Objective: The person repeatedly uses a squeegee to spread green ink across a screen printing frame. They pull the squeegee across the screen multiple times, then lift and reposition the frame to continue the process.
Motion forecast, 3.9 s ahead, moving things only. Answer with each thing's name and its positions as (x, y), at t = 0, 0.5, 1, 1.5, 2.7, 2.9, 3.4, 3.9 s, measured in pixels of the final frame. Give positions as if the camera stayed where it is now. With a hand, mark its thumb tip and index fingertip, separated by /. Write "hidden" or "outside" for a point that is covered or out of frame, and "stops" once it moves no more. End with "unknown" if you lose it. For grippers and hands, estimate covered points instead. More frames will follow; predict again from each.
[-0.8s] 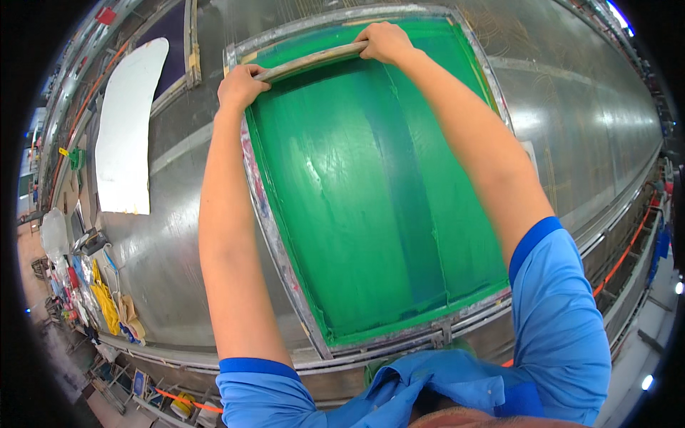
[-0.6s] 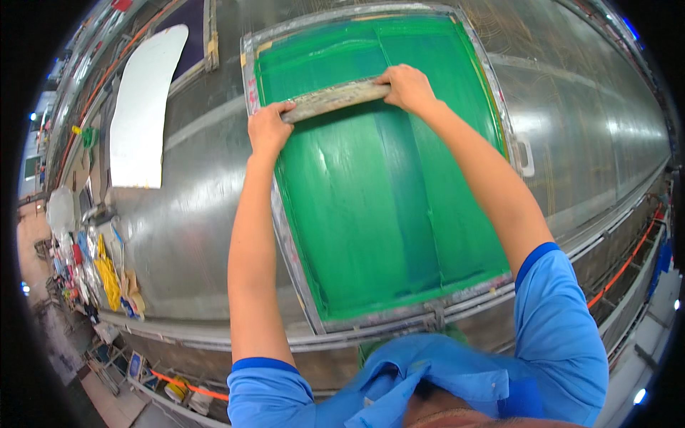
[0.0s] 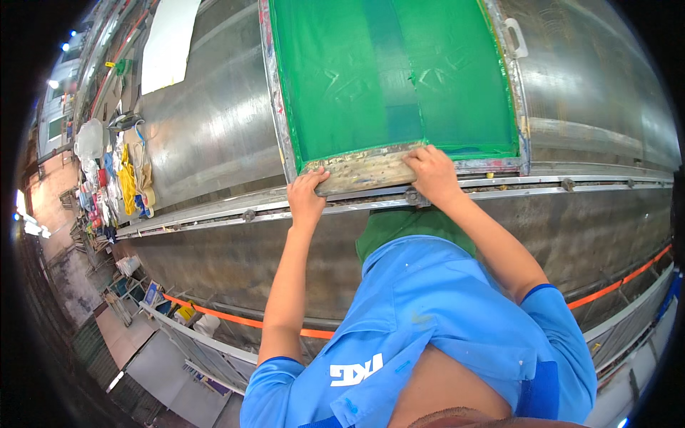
wooden squeegee: (366, 171) (396, 8) outside (446, 70) (465, 122) (468, 133) (469, 140) (442, 147)
green screen printing frame: (391, 59) (391, 59) (391, 59) (391, 59) (391, 59) (391, 59) (374, 48) (365, 46)
left hand: (318, 192)/(327, 173) (345, 22)/(346, 13) outside (384, 80)/(400, 67) (444, 134)/(415, 122) (443, 140)/(417, 131) (439, 145)/(429, 130) (426, 155)/(408, 137)
right hand: (417, 175)/(408, 160) (446, 7)/(447, 1) outside (495, 83)/(489, 69) (494, 132)/(493, 114) (493, 89)/(491, 74) (498, 26)/(500, 24) (487, 25)/(492, 20)

